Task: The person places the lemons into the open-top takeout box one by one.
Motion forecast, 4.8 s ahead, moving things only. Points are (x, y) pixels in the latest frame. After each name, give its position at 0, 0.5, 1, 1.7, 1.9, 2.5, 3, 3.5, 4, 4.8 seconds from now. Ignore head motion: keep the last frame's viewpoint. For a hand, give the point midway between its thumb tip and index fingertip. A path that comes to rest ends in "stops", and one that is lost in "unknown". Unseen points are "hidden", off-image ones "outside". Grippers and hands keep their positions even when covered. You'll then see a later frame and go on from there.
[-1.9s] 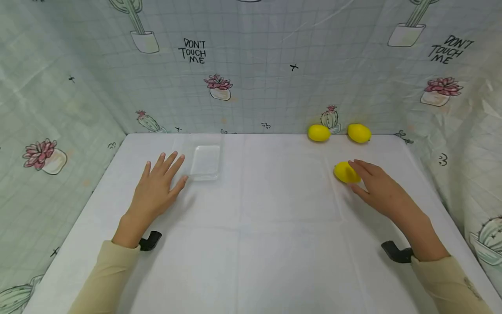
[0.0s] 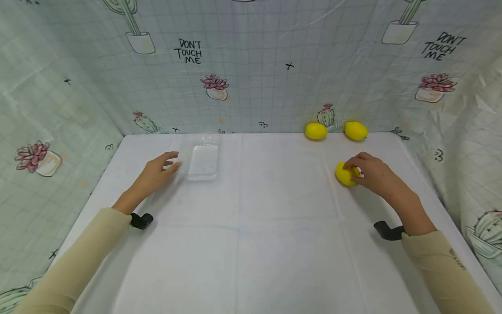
yellow lemon: (347, 174) (344, 178) (346, 180) (336, 173) (324, 170) (294, 162) (288, 159) (278, 156) (262, 156) (245, 150)
right hand: (348, 176) (342, 174) (341, 181) (331, 174) (319, 170) (289, 162) (282, 160) (272, 156) (256, 157) (239, 150)

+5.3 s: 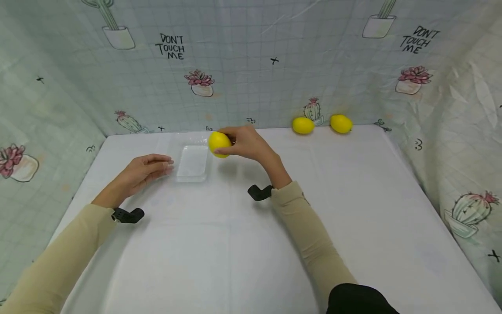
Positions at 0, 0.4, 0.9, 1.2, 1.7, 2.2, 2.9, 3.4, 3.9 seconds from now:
yellow lemon: (220, 144) (205, 139) (197, 135) (190, 130) (180, 126) (173, 132) (177, 135) (193, 158) (193, 158)
right hand: (213, 144) (198, 139) (190, 135) (183, 129) (173, 126) (165, 132) (169, 136) (175, 137) (199, 129)

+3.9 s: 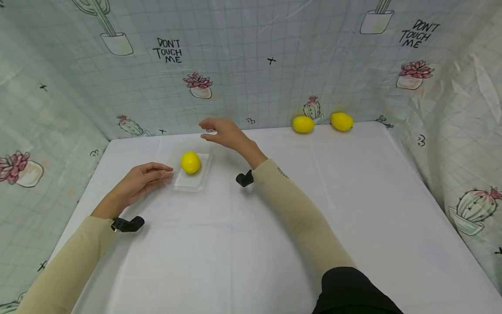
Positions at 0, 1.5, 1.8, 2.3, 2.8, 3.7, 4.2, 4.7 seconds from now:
yellow lemon: (342, 121) hidden (339, 120) (341, 121) (338, 123) (347, 134) (348, 137) (350, 145)
right hand: (198, 130) (317, 123) (331, 121) (341, 114) (338, 119) (340, 132) (342, 135) (346, 144)

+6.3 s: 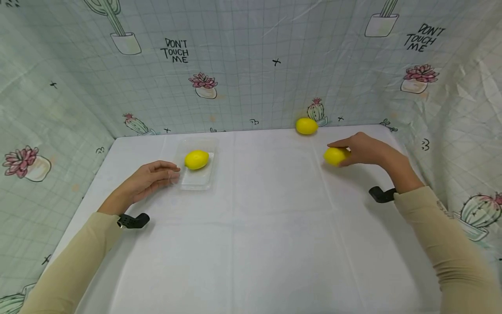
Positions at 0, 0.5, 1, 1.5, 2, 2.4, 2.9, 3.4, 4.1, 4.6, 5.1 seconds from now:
yellow lemon: (336, 156) (321, 153) (313, 148) (306, 148) (300, 148) (291, 149) (282, 148) (276, 149) (263, 151) (250, 150) (241, 155)
right hand: (333, 157) (317, 155) (311, 151) (304, 151) (298, 152) (289, 153) (280, 152) (274, 152) (260, 154) (246, 153) (238, 157)

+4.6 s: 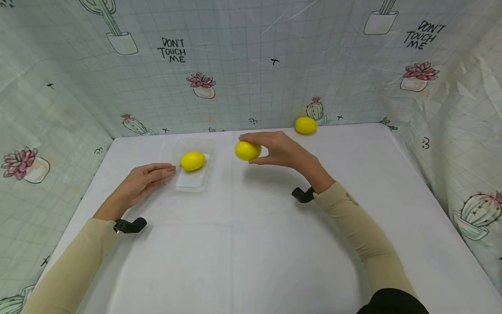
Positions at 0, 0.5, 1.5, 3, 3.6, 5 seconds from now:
yellow lemon: (248, 150) (240, 155) (216, 157) (183, 143) (171, 152) (188, 174)
right hand: (244, 153) (236, 158) (210, 160) (176, 144) (165, 151) (248, 132)

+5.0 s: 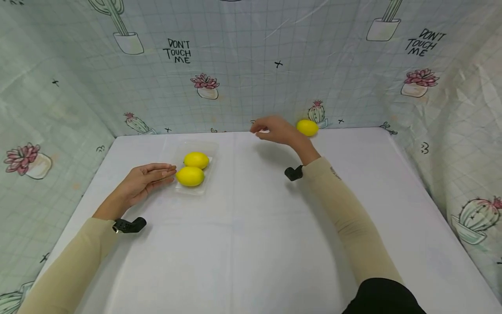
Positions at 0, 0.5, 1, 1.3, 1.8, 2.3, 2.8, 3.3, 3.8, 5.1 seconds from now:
yellow lemon: (307, 128) (305, 128) (311, 135) (324, 138) (335, 146) (328, 141) (319, 141) (309, 140) (305, 141) (289, 146)
right hand: (251, 134) (297, 126) (306, 135) (315, 135) (332, 143) (327, 142) (316, 142) (308, 143) (303, 143) (283, 150)

